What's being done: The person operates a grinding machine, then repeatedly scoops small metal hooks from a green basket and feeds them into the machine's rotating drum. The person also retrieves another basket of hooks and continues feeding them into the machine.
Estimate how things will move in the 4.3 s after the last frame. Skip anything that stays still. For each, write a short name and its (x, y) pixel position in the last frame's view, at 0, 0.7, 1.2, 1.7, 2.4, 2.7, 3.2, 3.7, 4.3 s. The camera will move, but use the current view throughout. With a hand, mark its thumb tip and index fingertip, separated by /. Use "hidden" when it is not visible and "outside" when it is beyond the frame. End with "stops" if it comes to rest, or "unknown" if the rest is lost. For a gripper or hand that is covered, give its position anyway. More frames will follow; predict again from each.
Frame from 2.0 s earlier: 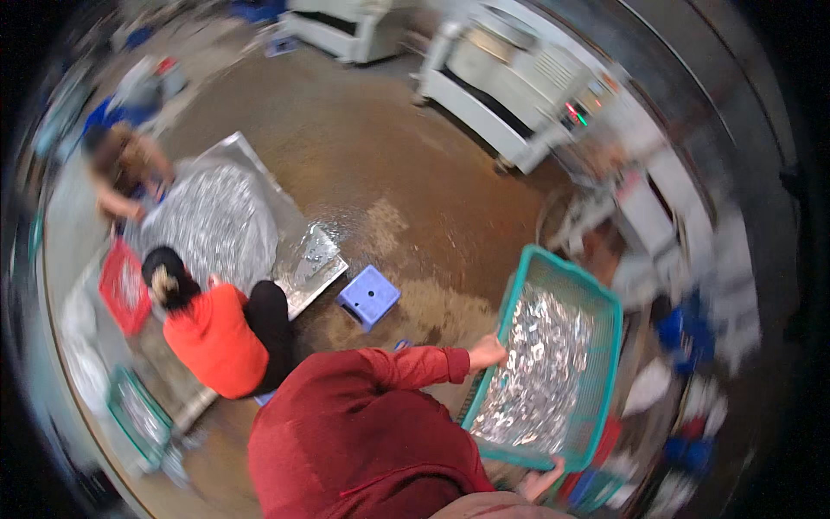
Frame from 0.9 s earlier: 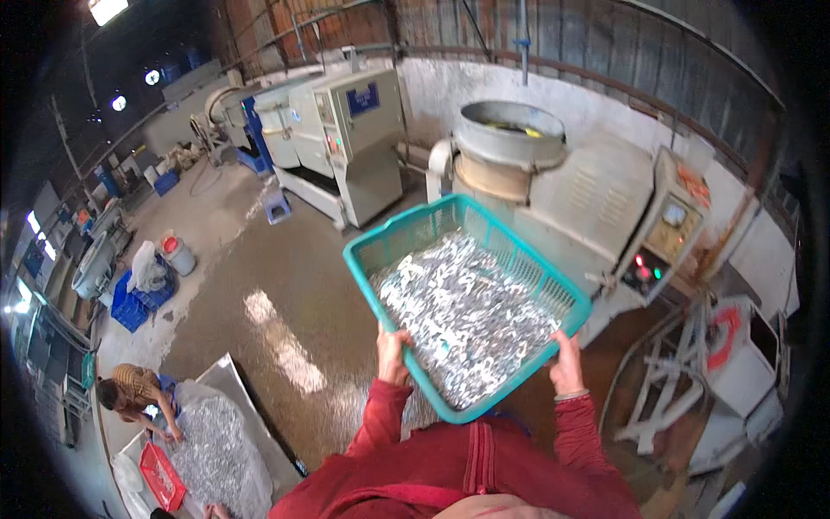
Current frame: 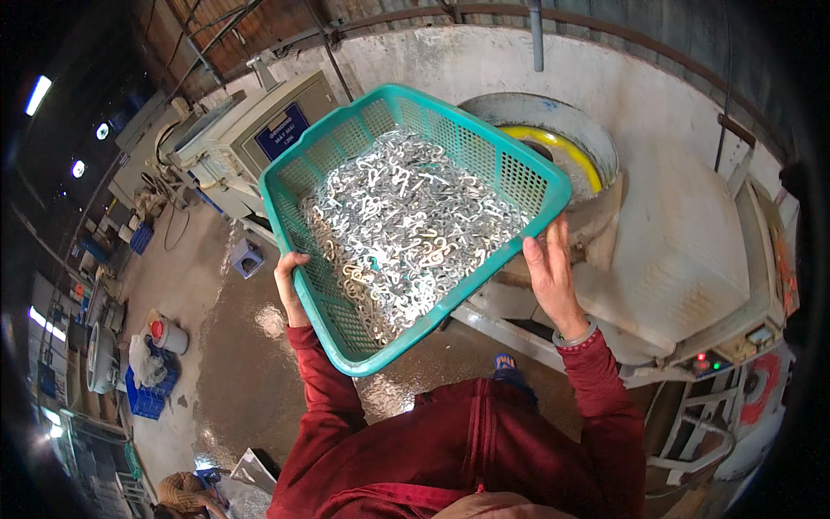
green plastic basket: (409, 223) (420, 221) (410, 233) (415, 266) (403, 258) (405, 262) (420, 252) (398, 258) (422, 276)
handful of metal hooks: hidden hidden hidden (453, 119) (596, 152) hidden hidden hidden hidden
left hand: (293, 262)/(302, 261) (311, 262)/(308, 255) (303, 271)/(295, 267) (296, 266)/(318, 253) (289, 266)/(308, 256) (285, 269)/(302, 260) (306, 288)/(301, 285) (291, 296)/(296, 294) (291, 307)/(295, 301)
right hand: (521, 243)/(544, 202) (477, 207)/(423, 160) (429, 260)/(392, 255) (440, 122)/(433, 126) (593, 154)/(588, 144) (585, 158)/(599, 159) (520, 156)/(506, 145) (491, 298)/(451, 268) (461, 179)/(443, 175)

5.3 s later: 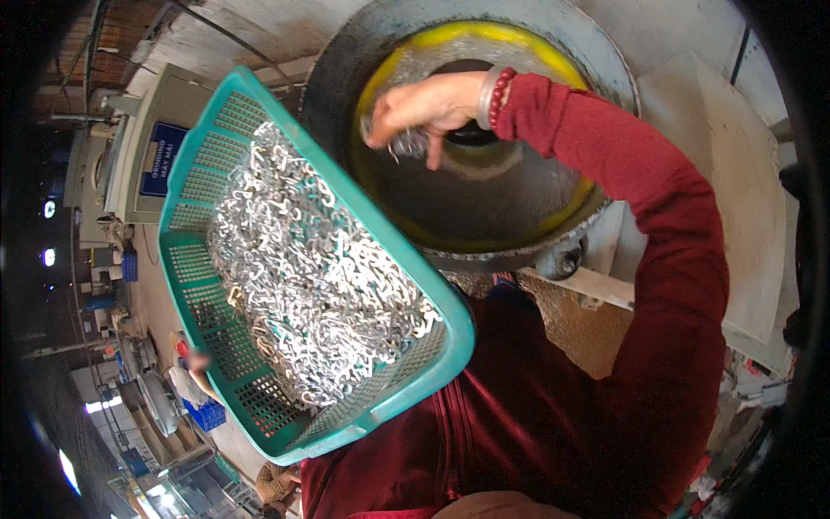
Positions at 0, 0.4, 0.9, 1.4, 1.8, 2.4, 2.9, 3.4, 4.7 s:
green plastic basket: (309, 270) (314, 269) (263, 307) (263, 309) (268, 309) (312, 270) (312, 268) (314, 265) (305, 285)
handful of metal hooks: (402, 140) (461, 91) hidden hidden hidden hidden hidden hidden hidden
handful of metal hooks: hidden hidden hidden hidden (211, 188) outside (526, 27) (376, 36) hidden
left hand: (202, 355)/(208, 330) (206, 355)/(213, 329) (211, 356)/(213, 353) (217, 358)/(204, 332) (212, 361)/(211, 353) (212, 357)/(225, 325) (212, 357)/(227, 327) (210, 363)/(227, 328) (213, 362)/(218, 345)
right hand: (382, 144)/(380, 143) (455, 89)/(454, 83) (237, 236)/(251, 182) (313, 249)/(283, 228) (195, 202)/(202, 195) outside outside (366, 36)/(376, 38) (272, 327)/(266, 286)

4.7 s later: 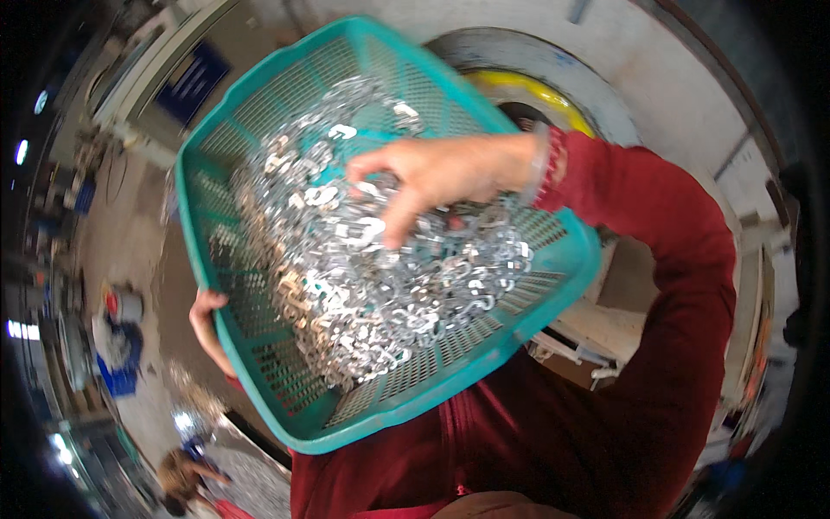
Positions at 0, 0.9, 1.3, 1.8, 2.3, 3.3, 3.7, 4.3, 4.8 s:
green plastic basket: (376, 236) (365, 229) (352, 232) (352, 232) (333, 229) (360, 246) (343, 251) (357, 234) (379, 231)
handful of metal hooks: (402, 213) (643, 16) (614, 119) (613, 122) (521, 163) hidden hidden hidden hidden
handful of metal hooks: hidden hidden hidden hidden hidden hidden hidden (352, 167) outside
left hand: (219, 299)/(231, 280) (217, 296)/(239, 262) (209, 290)/(236, 258) (213, 296)/(240, 263) (207, 290)/(232, 259) (232, 300)/(223, 293) (229, 297)/(224, 293) (218, 299)/(223, 299) (217, 296)/(234, 265)
right hand: (394, 248)/(369, 211) outside (619, 105)/(610, 107) (611, 113)/(610, 112) (515, 148)/(510, 156) (324, 261)/(342, 204) (406, 328)/(343, 288) (336, 115)/(301, 141) outside

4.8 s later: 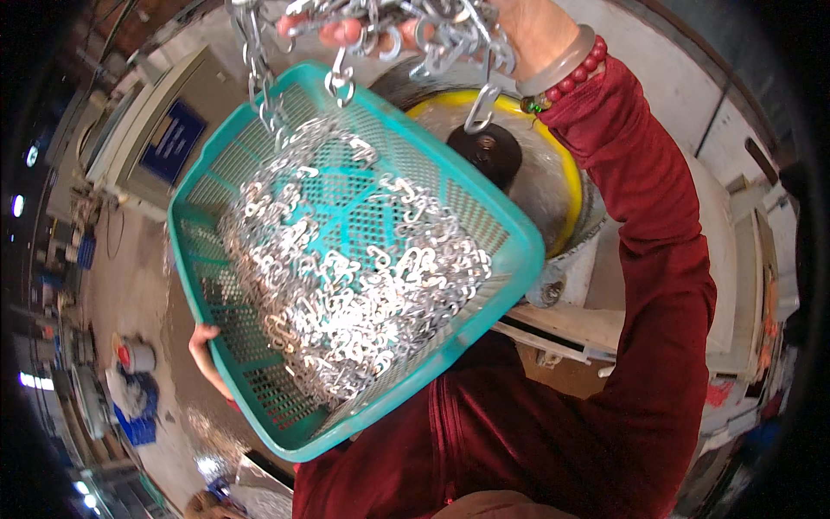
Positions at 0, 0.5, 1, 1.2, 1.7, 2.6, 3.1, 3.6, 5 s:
green plastic basket: (350, 259) (336, 263) (335, 263) (334, 265) (320, 262) (317, 262) (327, 272) (301, 283) (323, 258)
handful of metal hooks: (389, 29) (585, 74) (563, 80) (565, 97) (562, 120) hidden hidden hidden hidden
left hand: (211, 330)/(225, 303) (212, 326)/(230, 298) (211, 330)/(236, 300) (209, 329)/(236, 302) (202, 320)/(231, 296) (206, 317)/(234, 293) (224, 330)/(216, 323) (221, 321)/(218, 299) (205, 313)/(210, 300)
right hand: outside (594, 45)/(561, 43) (572, 60)/(566, 60) (557, 76)/(555, 74) (559, 101)/(557, 106) (418, 107)/(402, 63) (267, 204)/(270, 181) (330, 315)/(291, 281) (557, 89)/(555, 96)

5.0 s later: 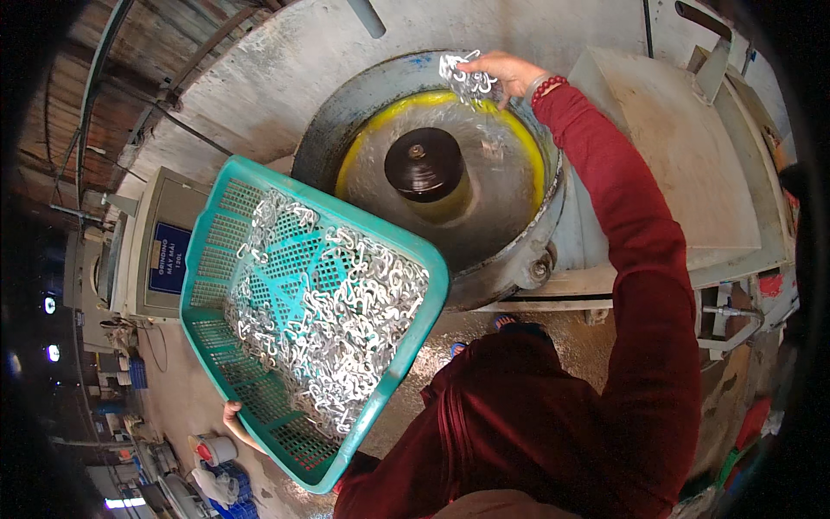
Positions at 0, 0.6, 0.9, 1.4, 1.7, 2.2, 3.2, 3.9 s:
green plastic basket: (311, 317) (318, 325) (315, 318) (285, 344) (281, 364) (301, 350) (334, 336) (339, 334)
handful of metal hooks: (469, 78) (503, 166) hidden hidden hidden hidden hidden hidden
handful of metal hooks: hidden hidden hidden hidden hidden (299, 351) (353, 134) (345, 142)
left hand: (230, 394)/(231, 383) (232, 395)/(232, 386) (243, 409)/(244, 405) (251, 387)/(233, 361) (250, 397)/(232, 383) (247, 408)/(246, 406) (277, 430)/(273, 404) (297, 433)/(291, 409)
right hand: (450, 65)/(459, 70) (457, 128)/(480, 135) (339, 145)/(319, 130) (235, 319)/(241, 296) (329, 384)/(302, 359) (309, 358)/(300, 349) (345, 130)/(345, 132) (343, 144)/(333, 149)

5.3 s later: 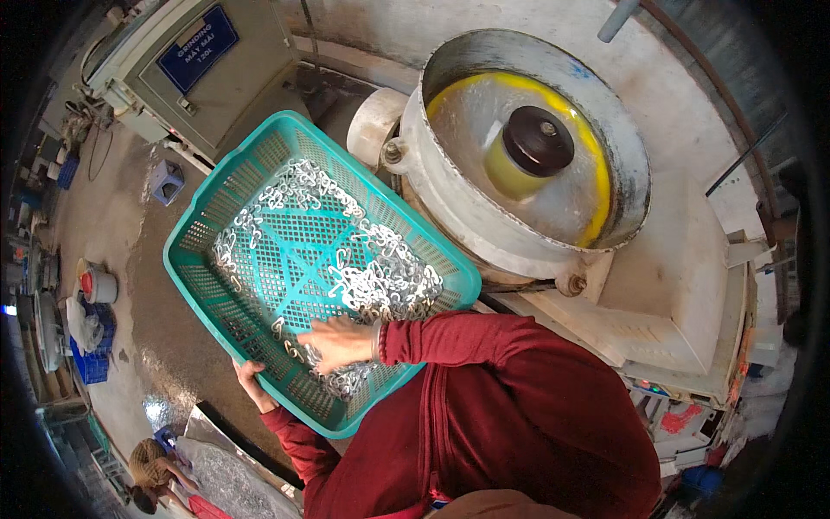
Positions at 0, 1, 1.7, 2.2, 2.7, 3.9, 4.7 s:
green plastic basket: (319, 270) (319, 273) (318, 276) (312, 282) (306, 298) (310, 282) (320, 281)
handful of metal hooks: hidden (475, 98) (605, 119) hidden hidden hidden hidden
handful of metal hooks: hidden hidden hidden hidden hidden (339, 281) (433, 90)
left hand: (257, 365)/(250, 330) (254, 366)/(246, 334) (249, 370)/(240, 344) (265, 374)/(258, 353) (265, 369)/(248, 333) (257, 371)/(252, 338) (257, 366)/(257, 334)
right hand: (323, 367)/(307, 342) (482, 68)/(461, 73) (593, 106)/(590, 103) (565, 147)/(560, 127) (327, 309)/(313, 269) (326, 266)/(315, 242) unknown

